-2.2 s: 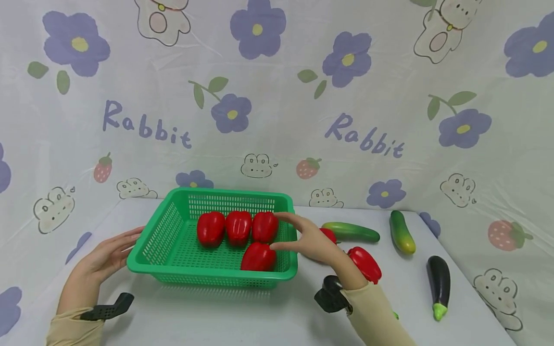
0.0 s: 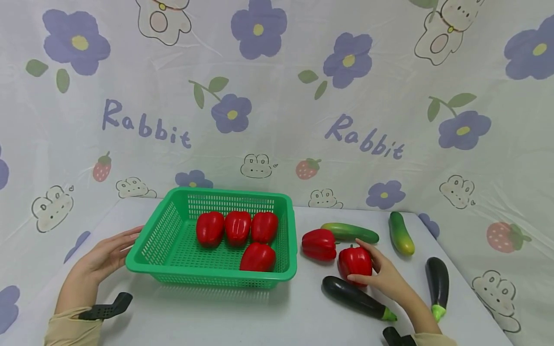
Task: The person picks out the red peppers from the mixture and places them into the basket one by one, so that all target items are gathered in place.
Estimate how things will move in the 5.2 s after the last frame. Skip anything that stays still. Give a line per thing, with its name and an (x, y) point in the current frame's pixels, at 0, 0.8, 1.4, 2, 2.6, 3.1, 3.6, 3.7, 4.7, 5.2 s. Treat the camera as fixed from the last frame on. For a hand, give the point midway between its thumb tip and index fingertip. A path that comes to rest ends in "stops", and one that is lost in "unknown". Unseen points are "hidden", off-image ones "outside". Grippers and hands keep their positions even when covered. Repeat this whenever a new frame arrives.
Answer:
red bell pepper: (355, 265) (356, 264) (355, 244) (338, 220) (310, 206) (293, 199) (276, 197) (273, 198) (245, 213) (238, 226)
right hand: (350, 248) (354, 247) (353, 230) (338, 211) (314, 197) (298, 189) (282, 189) (278, 190) (251, 203) (243, 217)

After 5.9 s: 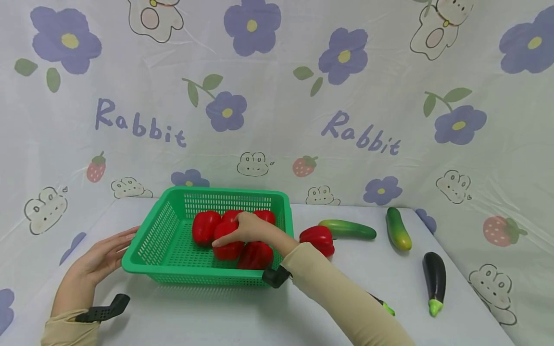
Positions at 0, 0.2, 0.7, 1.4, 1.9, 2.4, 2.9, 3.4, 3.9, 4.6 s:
red bell pepper: (228, 239) (226, 242) (226, 247) (227, 250) (225, 255) stops
right hand: (234, 230) (233, 231) (230, 238) (231, 241) (236, 249) (238, 244) (241, 228) (261, 216) (288, 208) (317, 220)

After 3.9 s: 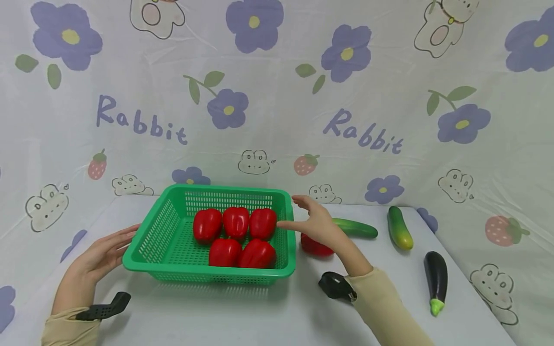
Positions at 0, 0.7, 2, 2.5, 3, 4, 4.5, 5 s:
red bell pepper: (317, 242) (317, 242) (316, 241) (316, 227) (311, 210) (274, 194) (258, 192) (235, 200)
right hand: (289, 207) (318, 219) (318, 230) (318, 218) (313, 203) (279, 189) (264, 187) (241, 196)

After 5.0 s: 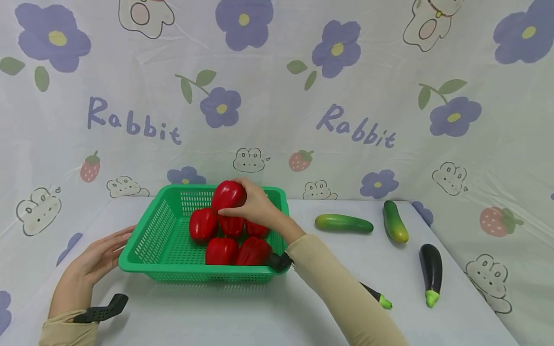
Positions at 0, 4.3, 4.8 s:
red bell pepper: (229, 198) (194, 250) (192, 251)
right hand: (236, 194) (208, 244) (208, 237)

